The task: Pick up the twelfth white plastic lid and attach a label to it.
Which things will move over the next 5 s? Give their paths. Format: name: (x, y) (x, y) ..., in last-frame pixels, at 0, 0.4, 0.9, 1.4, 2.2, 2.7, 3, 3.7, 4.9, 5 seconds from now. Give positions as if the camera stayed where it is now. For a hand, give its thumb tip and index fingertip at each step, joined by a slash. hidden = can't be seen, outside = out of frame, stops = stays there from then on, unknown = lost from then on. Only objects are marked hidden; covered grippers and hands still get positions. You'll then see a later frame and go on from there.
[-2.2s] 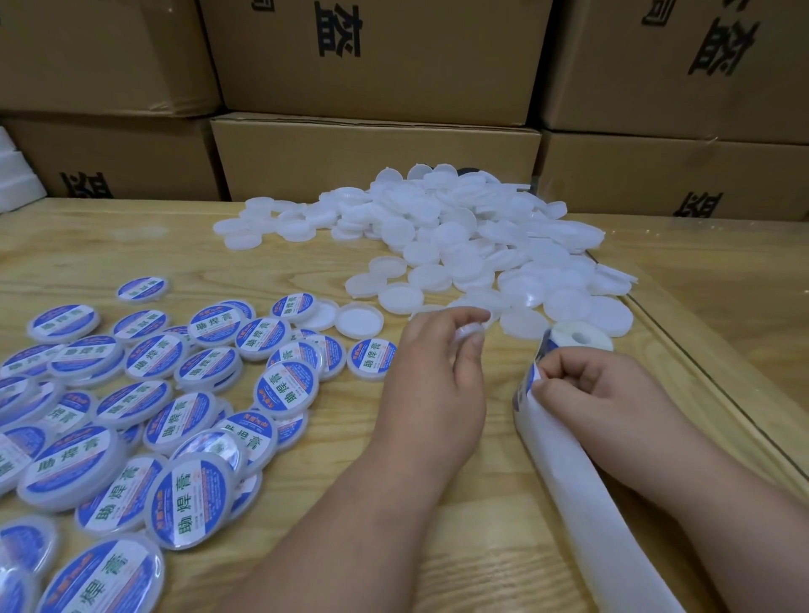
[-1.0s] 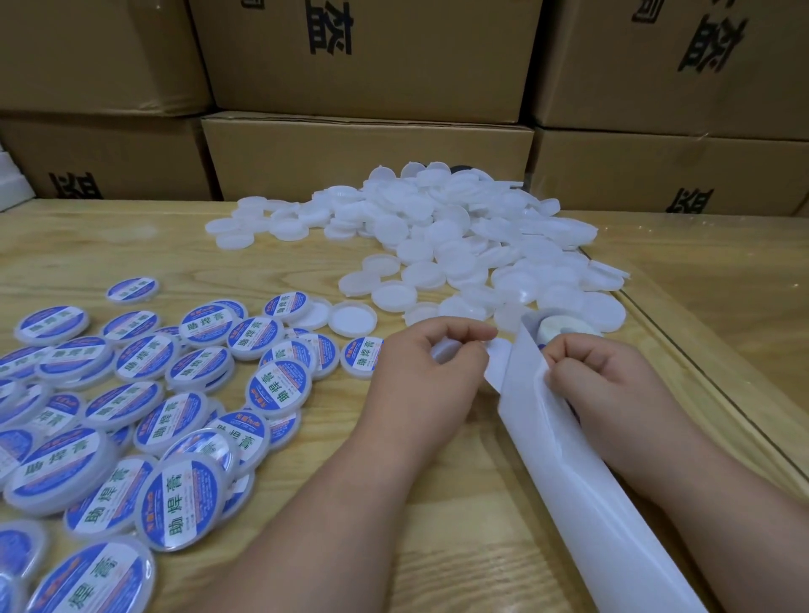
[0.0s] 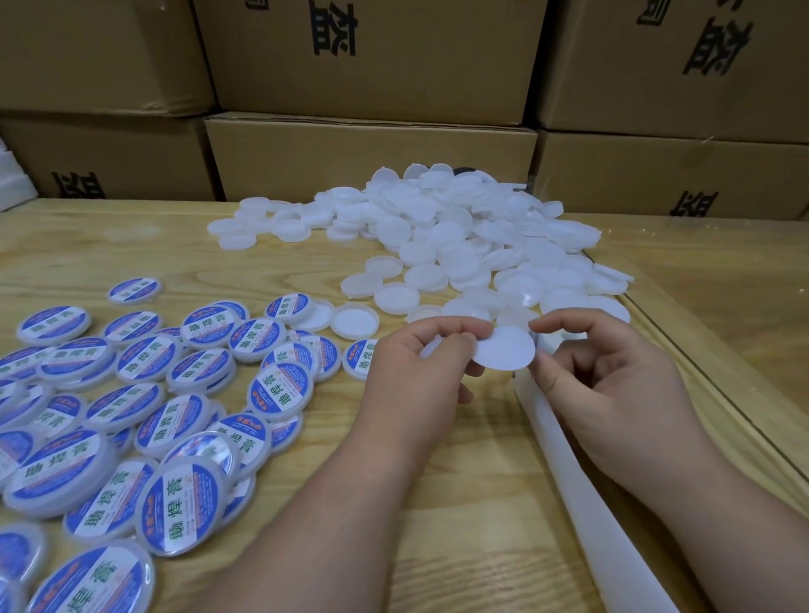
white plastic lid: (431, 345) (431, 346) (464, 353) (479, 364) (481, 364) (469, 358) (458, 351) (391, 313) (299, 351) (299, 351)
round blue printed label: (504, 348) (493, 361) (530, 343) (485, 366) (486, 366) (474, 358) (460, 351) (390, 313) (299, 350) (299, 350)
left hand: (469, 341)/(496, 329) (469, 339)/(499, 332) (444, 318)/(471, 310) (458, 342)/(495, 322) (496, 350)/(506, 323) (476, 372)/(484, 315) (445, 298)/(471, 306) (419, 297)/(443, 302) (416, 323)/(403, 276) (459, 347)/(473, 291)
right hand: (528, 355)/(532, 331) (521, 363)/(526, 364) (559, 353)/(563, 371) (510, 364)/(510, 394) (510, 369)/(502, 398) (517, 357)/(494, 369) (549, 336)/(514, 350) (550, 343)/(528, 360) (538, 346)/(525, 364) (548, 350)/(525, 361)

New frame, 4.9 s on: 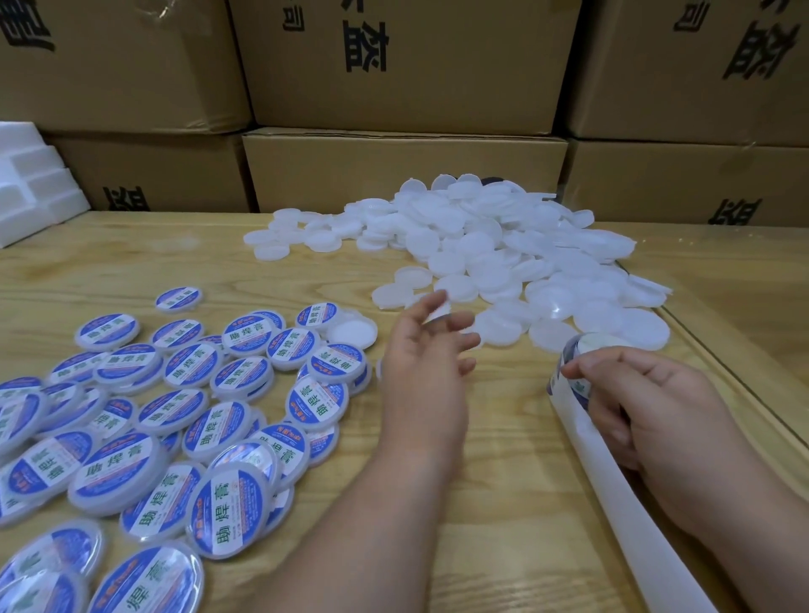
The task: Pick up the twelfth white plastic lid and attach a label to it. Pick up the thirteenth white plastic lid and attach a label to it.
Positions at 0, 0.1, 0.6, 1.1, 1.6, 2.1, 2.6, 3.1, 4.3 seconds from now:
white plastic lid: (457, 329) (457, 329) (499, 365) (516, 357) (512, 377) (504, 374) (512, 381) (518, 389) (463, 351)
round blue printed label: hidden hidden hidden hidden hidden hidden hidden (559, 411) (521, 364)
left hand: (451, 336)/(439, 289) (496, 361)/(510, 305) (508, 394)/(505, 333) (533, 361)/(521, 379) (568, 362)/(544, 343) (535, 360)/(541, 363) (548, 373)/(551, 373) (558, 378)/(564, 386) (490, 361)/(513, 337)
right hand: (578, 362)/(565, 380) (590, 366)/(565, 376) (589, 370)/(571, 390) (553, 379)/(564, 392) (572, 407)/(530, 365) (536, 395)/(522, 389) (596, 371)/(577, 359) (557, 399)/(565, 428) (563, 381)/(590, 418)

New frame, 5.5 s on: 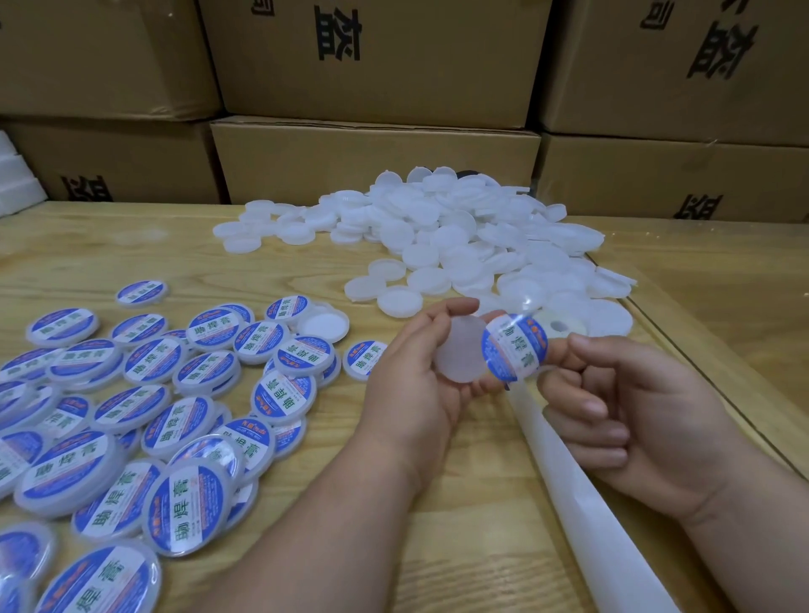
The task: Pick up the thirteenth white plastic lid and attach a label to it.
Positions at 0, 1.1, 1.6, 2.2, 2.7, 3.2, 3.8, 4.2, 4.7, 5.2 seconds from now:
white plastic lid: (461, 349) (479, 360) (470, 354) (443, 340) (418, 314) (333, 327) (369, 323) stops
white plastic lid: (399, 301) (399, 301) (399, 301) (399, 301) (399, 301) (399, 301) (399, 301) (399, 301) (414, 306) (428, 311)
white plastic lid: (365, 288) (365, 288) (365, 288) (365, 288) (365, 288) (365, 288) (365, 288) (365, 288) (365, 288) (385, 288)
round blue printed label: (514, 348) (482, 361) (475, 355) (445, 340) (417, 311) (332, 325) (369, 322) stops
left hand: (443, 317)/(477, 310) (471, 342)/(495, 319) (469, 357)/(484, 318) (419, 288)/(455, 294) (454, 311)/(444, 303) (384, 285)/(390, 280) (480, 378)/(500, 320) (431, 342)/(397, 303) (443, 321)/(422, 267) (433, 313)/(417, 311)
right hand: (576, 353)/(522, 359) (539, 367)/(492, 373) (544, 366)/(487, 367) (607, 325)/(580, 317) (593, 337)/(577, 334) (582, 341)/(567, 341) (549, 347)/(555, 378) (525, 354)/(541, 386) stops

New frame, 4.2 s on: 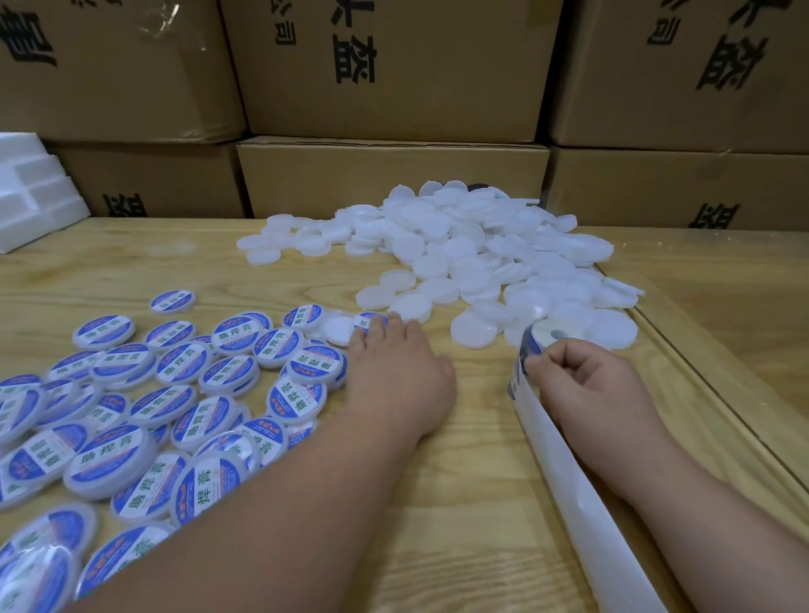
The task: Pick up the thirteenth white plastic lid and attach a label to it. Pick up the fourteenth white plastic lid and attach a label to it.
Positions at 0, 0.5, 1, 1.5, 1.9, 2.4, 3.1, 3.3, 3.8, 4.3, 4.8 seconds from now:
white plastic lid: (411, 307) (423, 313) (434, 318) (445, 324) (474, 345) (482, 360) (473, 353) (472, 363) (474, 362) (439, 343) (457, 355)
white plastic lid: (375, 297) (375, 297) (395, 297) (406, 310) (429, 328) (435, 339) stops
round blue printed label: hidden hidden hidden hidden hidden hidden (518, 374) (514, 371) (504, 362) (494, 344) (506, 336)
left hand: (437, 349)/(406, 311) (449, 329)/(430, 277) (440, 321)/(426, 319) (460, 341)/(421, 291) (470, 357)/(462, 340) (450, 385)/(459, 313) (490, 350)/(489, 372) (516, 350)/(493, 360) (491, 368)/(512, 349) (461, 351)/(487, 327) (453, 329)/(495, 327)
right hand: (526, 361)/(540, 391) (526, 359)/(540, 389) (525, 360)/(540, 390) (524, 360)/(538, 389) (515, 353)/(534, 390) (512, 363)/(527, 392) (526, 381)/(532, 401) (521, 377)/(531, 396) (528, 379)/(541, 400) (534, 365)/(545, 379) (524, 354)/(523, 348)

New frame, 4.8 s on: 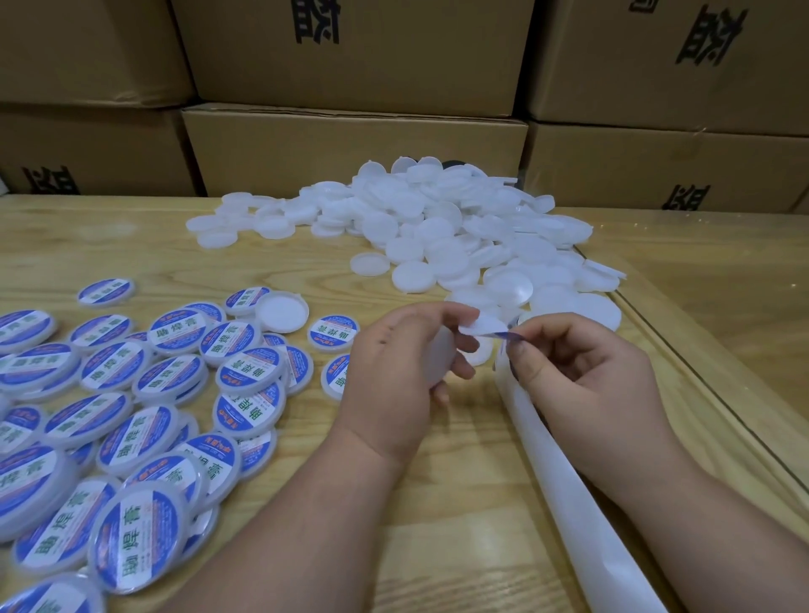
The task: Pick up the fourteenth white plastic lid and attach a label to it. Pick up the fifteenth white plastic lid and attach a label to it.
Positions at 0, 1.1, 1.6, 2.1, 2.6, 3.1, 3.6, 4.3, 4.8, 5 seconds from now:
white plastic lid: (437, 354) (446, 344) (449, 344) (427, 327) (420, 320) (397, 300) (298, 321) (336, 321) stops
white plastic lid: (410, 333) (410, 333) (410, 333) (410, 333) (410, 333) (410, 333) (410, 333) (409, 336) (436, 348) (438, 346)
round blue printed label: (490, 327) (455, 345) (453, 345) (427, 324) (420, 317) (397, 298) (297, 320) (336, 320) stops
left hand: (431, 321)/(477, 317) (438, 333)/(468, 309) (438, 335)/(462, 309) (458, 324)/(443, 288) (449, 283)/(437, 288) (394, 273)/(426, 302) (354, 280)/(375, 270) (438, 360)/(420, 321) (449, 359)/(439, 297) (443, 346)/(450, 306)
right hand: (509, 345)/(510, 341) (549, 337)/(477, 359) (548, 336)/(471, 360) (541, 342)/(484, 312) (535, 312)/(544, 334) (568, 314)/(556, 335) (550, 325)/(546, 350) (527, 327)/(540, 379) (489, 356)/(510, 385) (487, 373)/(503, 391)

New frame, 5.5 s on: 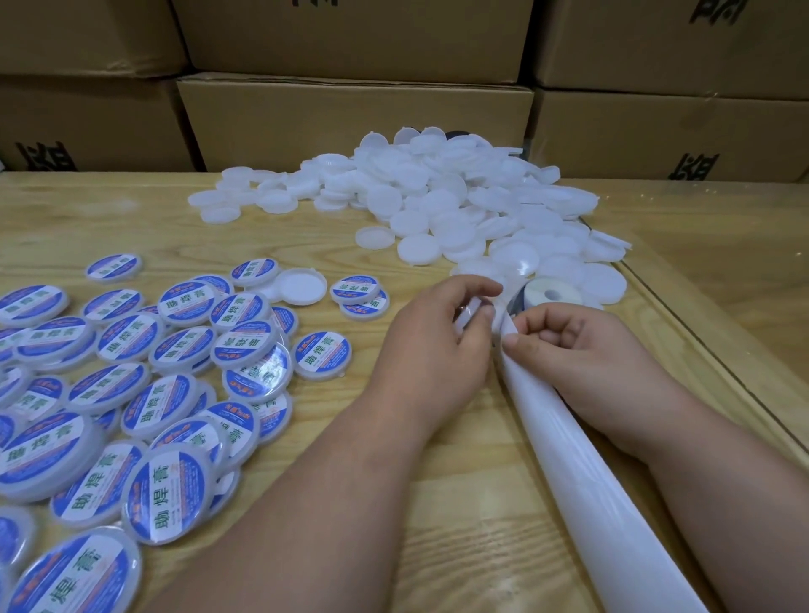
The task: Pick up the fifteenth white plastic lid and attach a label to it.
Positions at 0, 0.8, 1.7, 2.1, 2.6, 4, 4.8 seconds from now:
white plastic lid: (469, 315) (465, 318) (414, 293) (429, 298) (452, 317) (467, 307) (462, 305)
round blue printed label: hidden (492, 315) (471, 299) (488, 313) (501, 285) (473, 309) (466, 306)
label roll with white backing strip: (550, 300) (548, 301) (532, 304) stops
left hand: (486, 306)/(503, 287) (500, 319)/(502, 299) (434, 300)/(464, 277) (455, 304)/(487, 292) (450, 287)/(482, 277) (455, 297)/(477, 271) (453, 312)/(476, 271)
right hand: (497, 334)/(499, 343) (508, 337)/(494, 332) (525, 321)/(520, 313) (507, 315)/(511, 300) (516, 304)/(519, 300) (514, 316)/(497, 339) (510, 315)/(475, 330)

